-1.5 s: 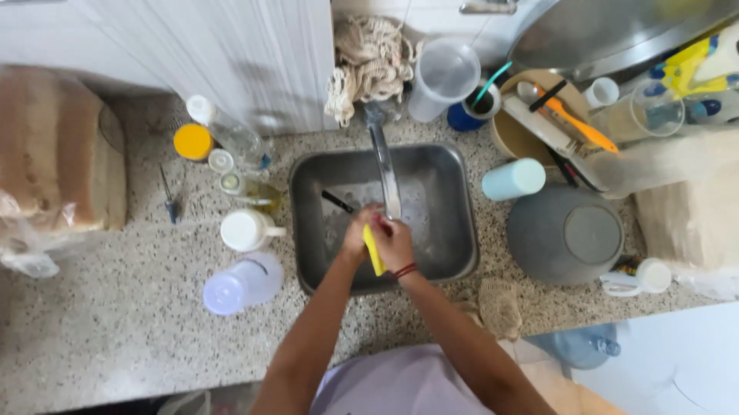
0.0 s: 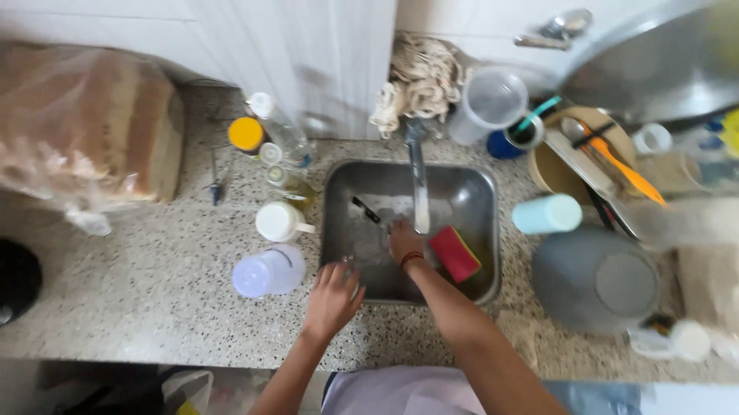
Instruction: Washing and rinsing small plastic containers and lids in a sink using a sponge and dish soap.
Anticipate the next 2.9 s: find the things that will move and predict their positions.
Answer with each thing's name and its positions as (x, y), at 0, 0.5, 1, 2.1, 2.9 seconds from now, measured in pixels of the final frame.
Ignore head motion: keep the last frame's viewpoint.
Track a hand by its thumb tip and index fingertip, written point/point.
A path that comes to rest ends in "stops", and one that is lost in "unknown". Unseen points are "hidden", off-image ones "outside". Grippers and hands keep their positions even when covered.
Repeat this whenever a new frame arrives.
pink and yellow sponge: (455, 254) (455, 254) (472, 263) (432, 240) (426, 250)
black-handled knife: (372, 214) (379, 224) hidden (407, 246) (363, 274)
left hand: (363, 284)/(358, 272) (350, 295)/(345, 281) (409, 236)/(407, 238) (386, 271)/(386, 264) (340, 302)/(342, 294)
right hand: (388, 234)/(393, 224) (392, 219)/(390, 230) (432, 248)/(436, 233) (440, 216)/(444, 213) (406, 197)/(416, 204)

